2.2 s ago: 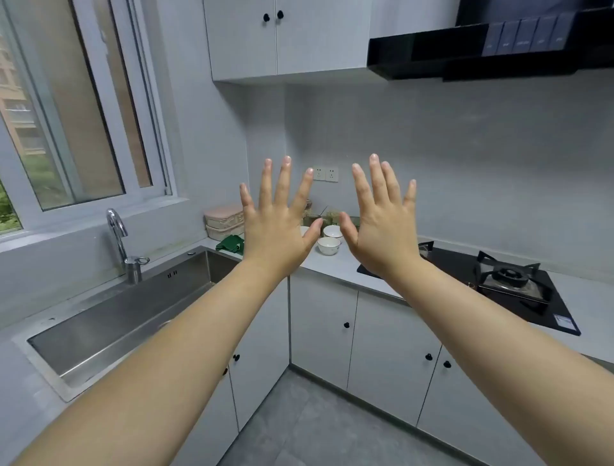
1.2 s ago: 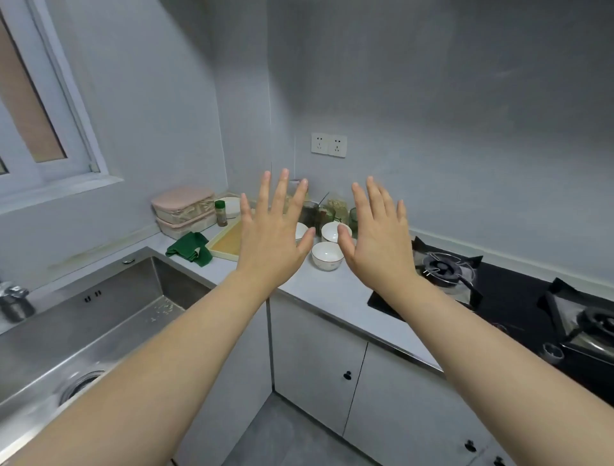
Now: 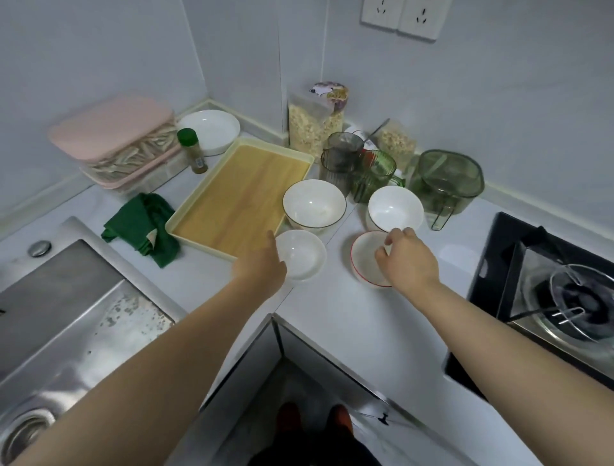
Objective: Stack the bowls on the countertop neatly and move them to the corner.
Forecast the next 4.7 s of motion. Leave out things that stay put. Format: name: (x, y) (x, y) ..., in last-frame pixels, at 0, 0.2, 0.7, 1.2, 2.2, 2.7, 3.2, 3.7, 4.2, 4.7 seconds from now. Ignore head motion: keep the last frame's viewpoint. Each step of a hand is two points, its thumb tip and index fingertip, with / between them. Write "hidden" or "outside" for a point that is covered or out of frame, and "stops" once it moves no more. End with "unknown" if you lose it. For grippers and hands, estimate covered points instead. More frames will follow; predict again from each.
small plain white bowl: (298, 256) (298, 256) (298, 260) (328, 252) (359, 266) (358, 267) (356, 259) (353, 254) (348, 254) (345, 235)
red-rimmed white bowl: (372, 258) (372, 258) (379, 259) (376, 262) (358, 280) (357, 278) (355, 269) (352, 263) (347, 262) (345, 244)
white bowl with patterned outside: (395, 209) (395, 209) (395, 209) (395, 209) (395, 209) (395, 209) (396, 213) (395, 214) (393, 230) (384, 247)
left hand: (279, 258)/(266, 226) (278, 268)/(267, 234) (275, 273)/(272, 254) (297, 257)/(302, 237) (332, 257)/(341, 243) (333, 258)/(335, 254) (333, 262)/(329, 253) (334, 247)/(333, 247) (328, 263)/(331, 249) (322, 248)/(330, 230)
right hand: (384, 245)/(392, 240) (398, 256)/(412, 241) (406, 268)/(398, 260) (402, 268)/(385, 258) (389, 269)/(374, 268) (384, 271)/(371, 269) (412, 222)/(411, 231) (419, 231)/(410, 233) (419, 238)/(411, 230) (407, 254)/(396, 245)

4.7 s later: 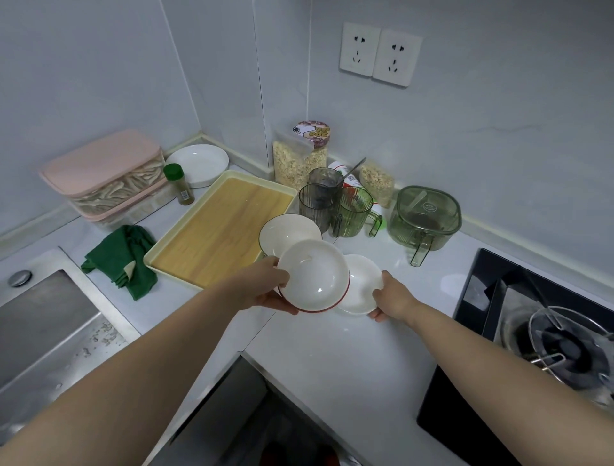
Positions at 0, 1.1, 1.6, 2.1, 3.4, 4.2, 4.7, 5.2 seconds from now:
small plain white bowl: (313, 274) (343, 278) (346, 281) (345, 277) (322, 220) (289, 217) (291, 221) (287, 223)
red-rimmed white bowl: (314, 282) (343, 291) (344, 294) (344, 291) (323, 237) (291, 234) (292, 238) (289, 240)
white bowl with patterned outside: (358, 284) (342, 305) (342, 305) (342, 304) (322, 252) (289, 246) (290, 251) (290, 253)
left hand: (287, 287)/(300, 268) (311, 265)/(316, 276) (313, 271)/(319, 276) (327, 254)/(315, 271) (298, 192)/(303, 216) (271, 209)/(267, 222) unknown
right hand: (381, 292)/(371, 282) (373, 280)/(364, 269) (377, 285)/(364, 279) (362, 278)/(361, 290) (340, 225)/(339, 231) (314, 226)/(308, 227) (314, 231)/(311, 234) (311, 233)/(310, 239)

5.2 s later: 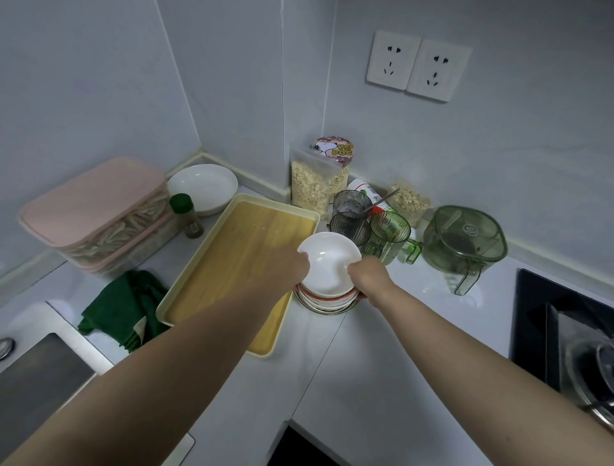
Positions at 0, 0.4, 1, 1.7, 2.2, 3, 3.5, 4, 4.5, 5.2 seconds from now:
white plate: (202, 189) (202, 189) (202, 189) (202, 189) (202, 185) (238, 167) (293, 188) (394, 228) (424, 321) (395, 342)
left hand: (302, 253)/(298, 264) (295, 266)/(295, 267) (260, 235)/(266, 238) (206, 200)/(208, 194) (212, 203)/(212, 208) (224, 186)/(226, 180) (260, 197)/(245, 177) (346, 233)/(344, 208) (382, 325)/(387, 316) (352, 353)/(356, 352)
right hand: (353, 270)/(349, 275) (352, 271)/(351, 272) (309, 233)/(310, 212) (236, 180)/(244, 187) (233, 185)/(235, 186) (266, 137)/(264, 137) (344, 168)/(330, 167) (450, 222)/(435, 215) (471, 311)/(460, 306) (447, 334)/(438, 329)

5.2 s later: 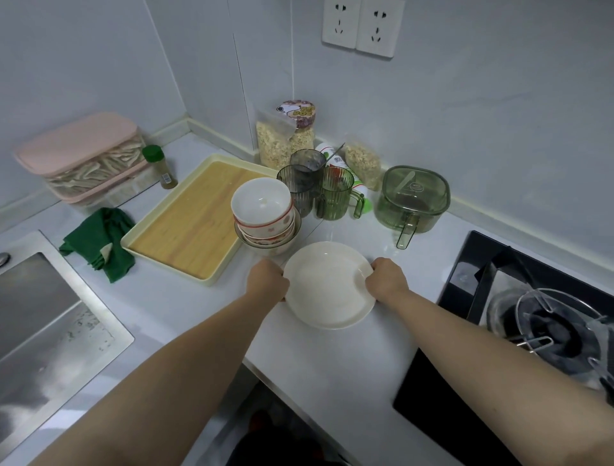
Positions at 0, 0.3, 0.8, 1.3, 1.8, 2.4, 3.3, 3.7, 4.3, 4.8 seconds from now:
small plain white bowl: (261, 202) (261, 202) (261, 202) (265, 205) (266, 208) (290, 206) (332, 254) stops
red-rimmed white bowl: (265, 223) (265, 223) (265, 223) (268, 223) (268, 226) (291, 221) (331, 274) stops
white bowl with patterned outside: (268, 235) (268, 235) (268, 235) (270, 236) (270, 240) (292, 234) (331, 288) stops
larger dark-rimmed bowl: (269, 244) (269, 244) (269, 244) (273, 244) (272, 246) (293, 241) (331, 295) stops
white plate: (329, 284) (332, 284) (332, 291) (332, 291) (332, 291) (332, 291) (332, 291) (332, 291) (332, 291) (333, 297)
left hand: (281, 285)/(287, 286) (282, 271)/(284, 274) (227, 199)/(235, 217) (251, 210)/(246, 216) (245, 214)/(244, 215) (261, 219)/(266, 205) (308, 261)/(301, 259) (311, 241)/(309, 252) (288, 245)/(314, 248) (297, 256)/(308, 254)
right hand: (374, 277)/(369, 274) (364, 262)/(364, 252) (284, 200)/(286, 213) (275, 211)/(282, 214) (285, 223)/(286, 217) (312, 223)/(309, 205) (352, 271)/(348, 268) (355, 252)/(356, 257) (371, 257)/(347, 265) (366, 263)/(358, 277)

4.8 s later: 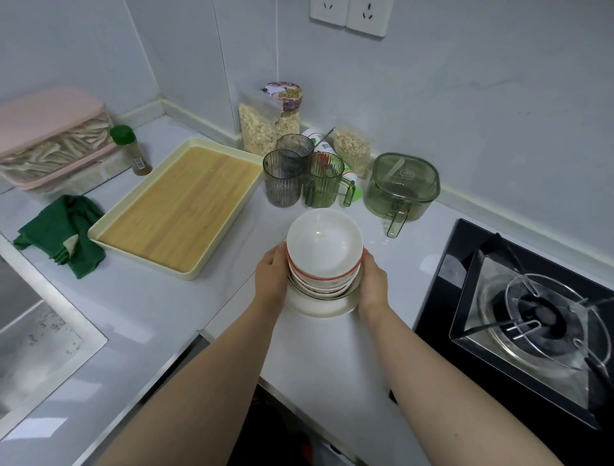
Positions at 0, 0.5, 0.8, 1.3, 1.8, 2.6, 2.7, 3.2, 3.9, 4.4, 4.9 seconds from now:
small plain white bowl: (324, 243) (327, 226) (340, 209) (336, 212) (504, 377) hidden hidden hidden hidden hidden outside
red-rimmed white bowl: (324, 267) (327, 252) (338, 241) (325, 259) (466, 463) hidden hidden hidden hidden outside outside
white bowl with patterned outside: (324, 282) (326, 270) (335, 261) (317, 289) outside hidden hidden hidden hidden outside outside
larger dark-rimmed bowl: (324, 289) (326, 278) (333, 271) (312, 307) outside hidden hidden hidden hidden outside outside
white plate: (323, 287) (324, 278) (331, 270) (316, 294) outside hidden hidden hidden hidden outside outside
left hand: (287, 245)/(298, 243) (288, 234)/(301, 243) (296, 216)/(307, 229) (269, 215)/(276, 243) (376, 347)/(378, 401) unknown
right hand: (359, 252)/(349, 267) (358, 239)/(358, 249) (372, 224)/(362, 237) (374, 242)/(354, 252) (553, 447)/(523, 446) unknown

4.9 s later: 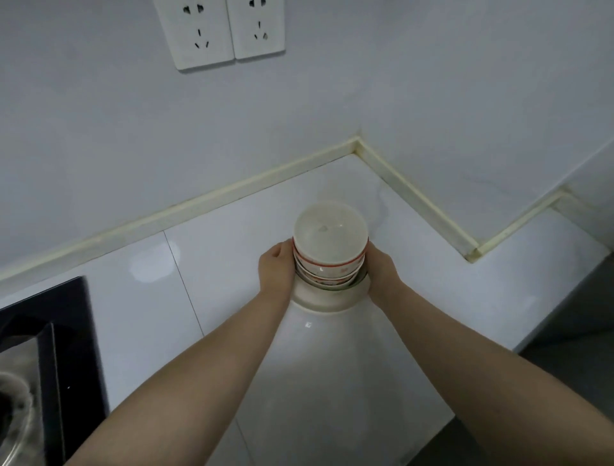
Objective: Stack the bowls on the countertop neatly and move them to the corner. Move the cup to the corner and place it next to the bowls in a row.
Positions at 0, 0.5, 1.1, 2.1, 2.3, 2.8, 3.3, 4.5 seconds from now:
small plain white bowl: (330, 233) (329, 219) (328, 217) (346, 184) (353, 166) (355, 143) (356, 143) (357, 153)
red-rimmed white bowl: (330, 260) (329, 244) (327, 241) (345, 207) (352, 190) (355, 166) (355, 166) (357, 177)
white bowl with patterned outside: (329, 277) (329, 259) (326, 254) (345, 220) (351, 203) (353, 179) (355, 178) (355, 190)
larger dark-rimmed bowl: (330, 283) (330, 265) (326, 259) (343, 225) (350, 208) (353, 184) (354, 183) (354, 201)
white plate: (330, 282) (330, 260) (326, 255) (340, 221) (346, 203) (350, 180) (351, 179) (350, 202)
left hand: (292, 246)/(285, 258) (292, 230)/(292, 242) (281, 258)/(279, 249) (313, 234)/(307, 222) (319, 217)/(313, 205) (323, 193)/(315, 184) (316, 192)/(323, 184) (164, 228)/(169, 204)
right hand: (353, 237)/(346, 250) (349, 223)/(345, 228) (373, 242)/(366, 250) (371, 243)/(362, 231) (377, 226)/(368, 214) (376, 201)/(369, 193) (374, 199)/(371, 191) (228, 219)/(224, 204)

